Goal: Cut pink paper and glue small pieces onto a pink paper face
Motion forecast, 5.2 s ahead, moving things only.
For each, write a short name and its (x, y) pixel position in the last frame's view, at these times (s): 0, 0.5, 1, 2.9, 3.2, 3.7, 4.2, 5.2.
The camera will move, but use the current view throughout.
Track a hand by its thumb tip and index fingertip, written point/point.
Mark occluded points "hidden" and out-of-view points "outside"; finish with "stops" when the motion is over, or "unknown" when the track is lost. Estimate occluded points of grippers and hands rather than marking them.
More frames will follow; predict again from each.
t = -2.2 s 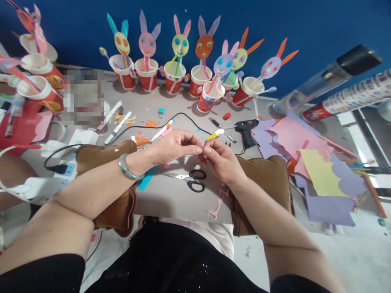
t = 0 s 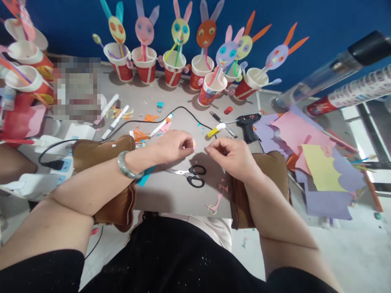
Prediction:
yellow glue pen with white end: (216, 129) (216, 129) (216, 129) (209, 146) (203, 145) (198, 147) (200, 146) (221, 131)
tiny purple paper piece: (205, 149) (194, 152) (191, 150) (193, 149) hidden hidden hidden hidden
left hand: (191, 149)/(189, 151) (181, 146)/(182, 148) (185, 147)/(186, 149) (173, 148)/(173, 153) (172, 148)/(175, 153) (178, 149)/(182, 154) unknown
right hand: (203, 148)/(208, 154) (196, 153)/(195, 153) (195, 149)/(196, 153) (201, 148)/(201, 145) (197, 149)/(197, 146) (193, 150)/(194, 149) (196, 148)/(197, 146) (221, 128)/(224, 127)

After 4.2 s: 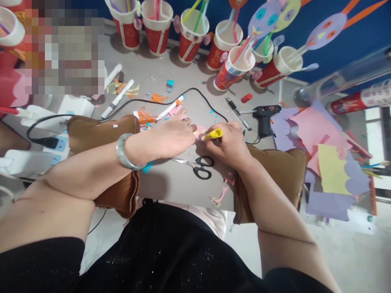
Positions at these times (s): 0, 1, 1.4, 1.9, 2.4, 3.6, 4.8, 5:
yellow glue pen with white end: (213, 135) (242, 120) (239, 122) (233, 125) stops
right hand: (206, 138)/(208, 136) (241, 116)/(244, 116) (226, 126)/(239, 118) (223, 129)/(233, 115) (209, 142)/(207, 142) (209, 138)/(211, 143) stops

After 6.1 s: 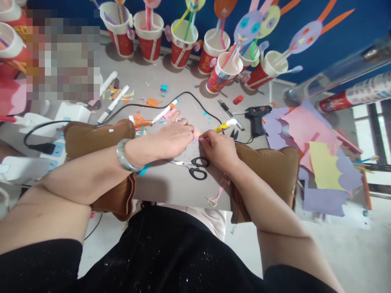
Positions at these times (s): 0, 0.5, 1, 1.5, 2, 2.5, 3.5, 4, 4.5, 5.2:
left hand: (183, 139)/(181, 146) (183, 139)/(182, 146) (183, 139)/(183, 145) (183, 138)/(183, 145) (189, 137)/(187, 143) (193, 136)/(194, 140) (194, 133)/(193, 138) (196, 136)/(188, 142) unknown

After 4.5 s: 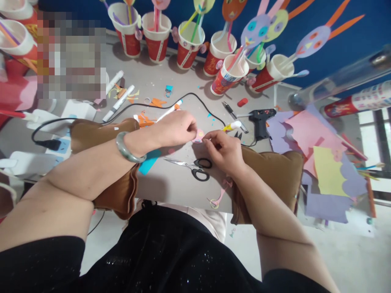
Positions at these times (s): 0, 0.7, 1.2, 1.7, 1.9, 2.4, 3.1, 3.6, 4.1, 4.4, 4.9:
right hand: (204, 140)/(204, 142) (201, 139)/(202, 144) (199, 141)/(201, 145) (199, 141)/(200, 144) (199, 141)/(200, 145) (199, 141)/(200, 144) (200, 142)/(200, 145) (204, 147)/(202, 147) (208, 147)/(201, 144) (209, 147)/(201, 145) (208, 150)/(201, 146)

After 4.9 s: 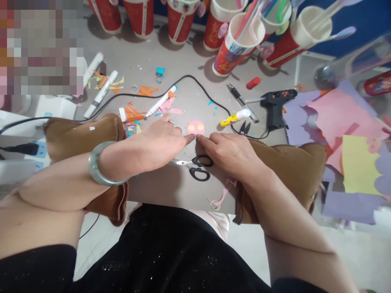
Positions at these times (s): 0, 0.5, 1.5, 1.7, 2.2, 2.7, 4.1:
left hand: (174, 144)/(187, 139) (176, 131)/(182, 140) (177, 129)/(184, 132) (178, 131)/(181, 136) (181, 133)/(184, 137) (176, 136)/(185, 137) (179, 138)/(185, 136)

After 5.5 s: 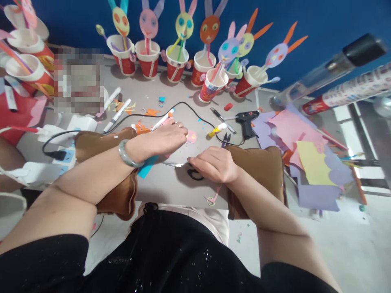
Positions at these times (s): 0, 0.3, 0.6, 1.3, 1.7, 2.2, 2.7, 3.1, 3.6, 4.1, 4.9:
yellow glue pen with white end: (217, 129) (217, 129) (217, 129) (237, 126) (249, 124) stops
black and clear pen: (223, 120) (223, 120) (223, 120) (223, 120) (223, 120) (218, 115) (231, 129) (227, 136) (227, 136) (223, 138) (217, 145)
pink paper face with yellow eyes: (191, 137) (191, 137) (192, 141) (195, 143) (196, 142) (196, 142) (195, 139) (197, 143) stops
left hand: (168, 147)/(175, 147) (171, 146)/(175, 148) (182, 142)/(190, 140) (183, 146)/(191, 142) (182, 144)/(194, 139) (184, 146)/(185, 149) (190, 152)/(194, 153) (206, 188)/(207, 156) (205, 189)/(205, 160) (216, 178)/(214, 175) (143, 169)/(150, 154)
right hand: (191, 161)/(189, 163) (209, 153)/(209, 158) (220, 139)/(230, 126) unknown

